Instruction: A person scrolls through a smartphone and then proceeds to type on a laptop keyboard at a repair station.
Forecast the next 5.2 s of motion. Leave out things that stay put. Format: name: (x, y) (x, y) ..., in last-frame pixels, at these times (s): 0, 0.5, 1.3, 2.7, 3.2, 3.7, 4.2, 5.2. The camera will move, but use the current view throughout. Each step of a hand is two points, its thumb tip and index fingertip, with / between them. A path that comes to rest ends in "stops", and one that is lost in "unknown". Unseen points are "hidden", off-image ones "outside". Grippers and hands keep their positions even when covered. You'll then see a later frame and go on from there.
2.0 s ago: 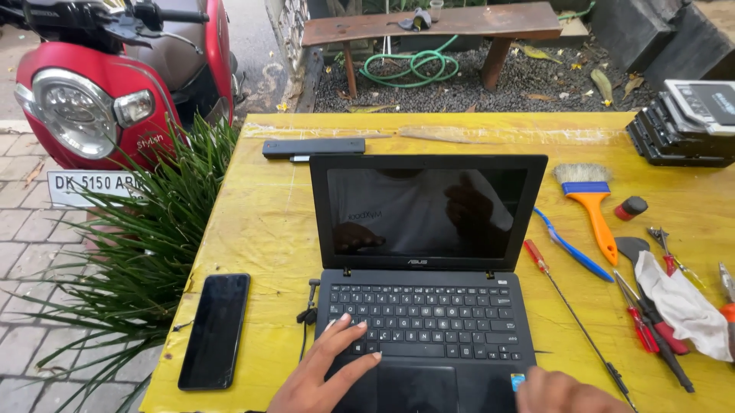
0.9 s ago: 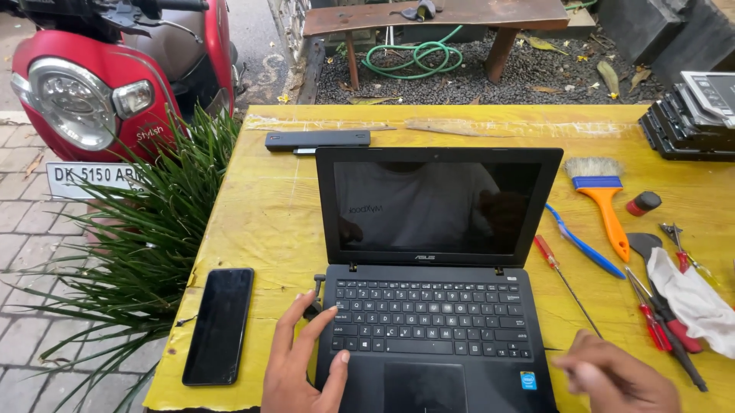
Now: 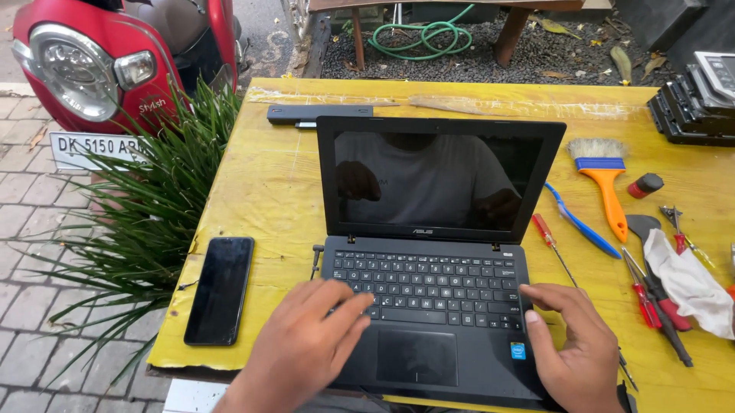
left hand: (367, 316)/(368, 297) (402, 325)/(388, 281) (385, 296)/(371, 252) (320, 257)/(330, 242) (333, 261)/(335, 245) (344, 267)/(341, 251) (349, 270)/(343, 253) (334, 264)/(342, 253)
right hand: (532, 311)/(525, 290) (538, 310)/(531, 289) (537, 308)/(530, 285) (539, 308)/(534, 282) (510, 310)/(511, 275) (471, 345)/(470, 310) (474, 357)/(469, 324) (501, 362)/(504, 333)

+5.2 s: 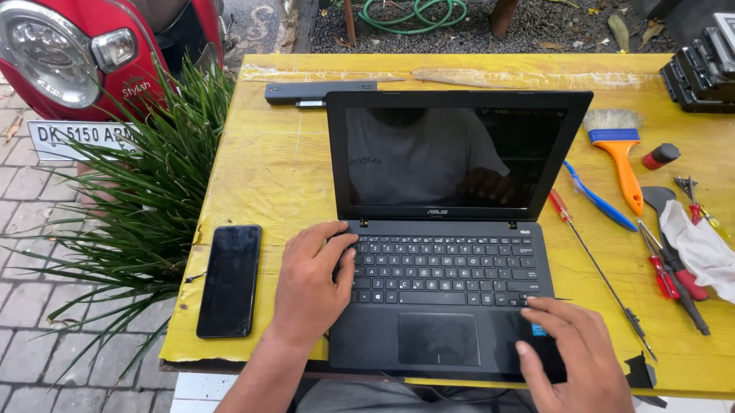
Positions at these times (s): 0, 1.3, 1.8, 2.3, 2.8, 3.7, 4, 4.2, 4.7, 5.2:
left hand: (348, 250)/(355, 238) (373, 266)/(360, 232) (398, 276)/(369, 238) (405, 277)/(373, 240) (402, 276)/(377, 242) (396, 276)/(374, 244) stops
right hand: (523, 341)/(525, 312) (523, 276)/(535, 234) (530, 277)/(544, 234) (531, 280)/(544, 234) (530, 278)/(546, 234) stops

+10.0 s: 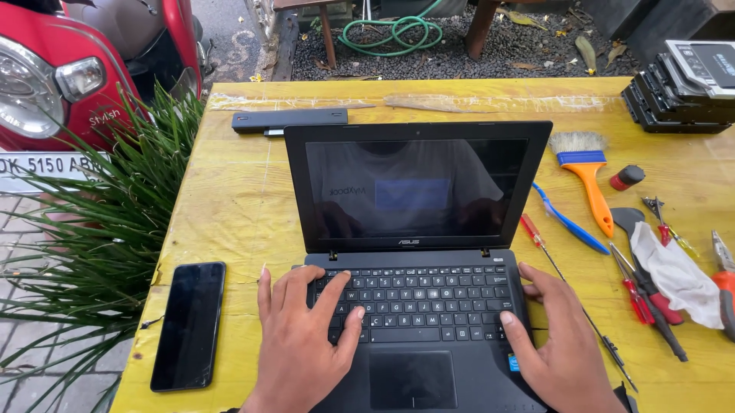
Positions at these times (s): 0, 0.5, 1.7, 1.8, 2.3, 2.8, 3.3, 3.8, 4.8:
right hand: (509, 317)/(523, 268) (509, 316)/(522, 269) (520, 342)/(518, 268) (521, 343)/(519, 267) (514, 337)/(519, 260) (506, 335)/(523, 256) (507, 338)/(522, 260) (504, 324)/(525, 256) (502, 326)/(525, 257)

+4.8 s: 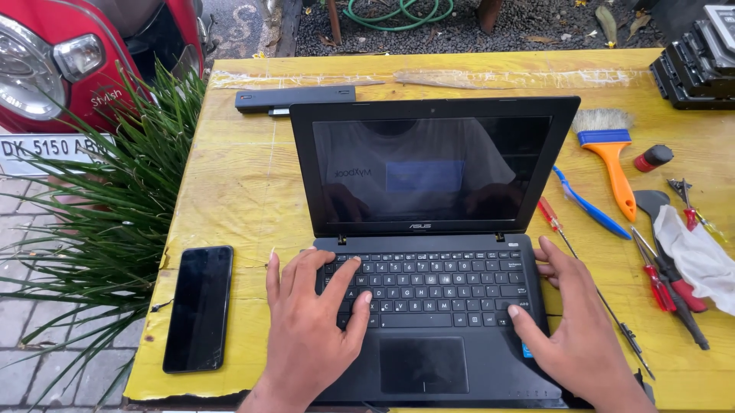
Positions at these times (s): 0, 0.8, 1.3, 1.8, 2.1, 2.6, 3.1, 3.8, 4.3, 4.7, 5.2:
left hand: (364, 293)/(356, 265) (362, 294)/(356, 265) (362, 294)/(355, 265) (362, 295)/(356, 266) (362, 294)/(355, 265) (361, 295)/(356, 265) (361, 293)/(355, 264) (362, 295)/(356, 266) (361, 296)/(355, 266) (359, 291)/(329, 250) (354, 289)/(329, 260)
right hand: (515, 311)/(541, 241) (514, 306)/(541, 241) (530, 299)/(547, 245) (603, 305)/(601, 348) (575, 296)/(556, 338) (566, 305)/(546, 339) (561, 301)/(546, 337) (568, 311)/(548, 338) (561, 305)/(545, 335) (557, 303)/(543, 333) (548, 294)/(536, 296)

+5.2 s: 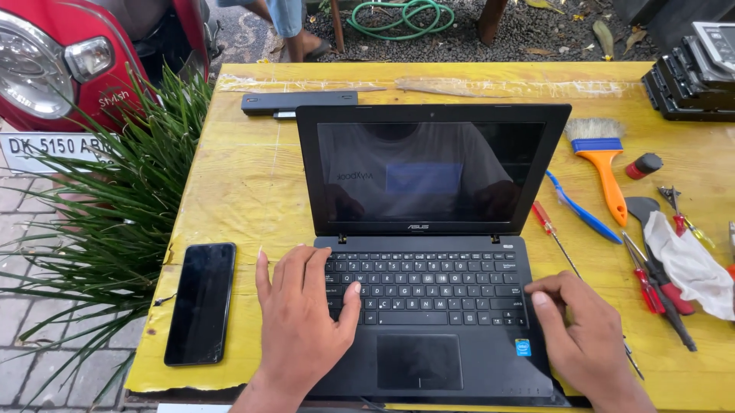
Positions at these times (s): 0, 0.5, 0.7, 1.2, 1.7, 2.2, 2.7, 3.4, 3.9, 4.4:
left hand: (353, 285)/(329, 257) (355, 286)/(333, 261) (354, 284)/(333, 261) (355, 283)/(335, 256) (354, 282)/(335, 256) (353, 283)/(336, 257) (356, 283)/(342, 258) stops
right hand: (540, 294)/(529, 297) (537, 294)/(533, 265) (537, 294)/(533, 263) (539, 291)/(537, 261) (535, 293)/(536, 261) (537, 291)/(537, 261) (535, 292)/(541, 261) (532, 298)/(539, 265) (534, 301)/(535, 270) (526, 301)/(529, 266)

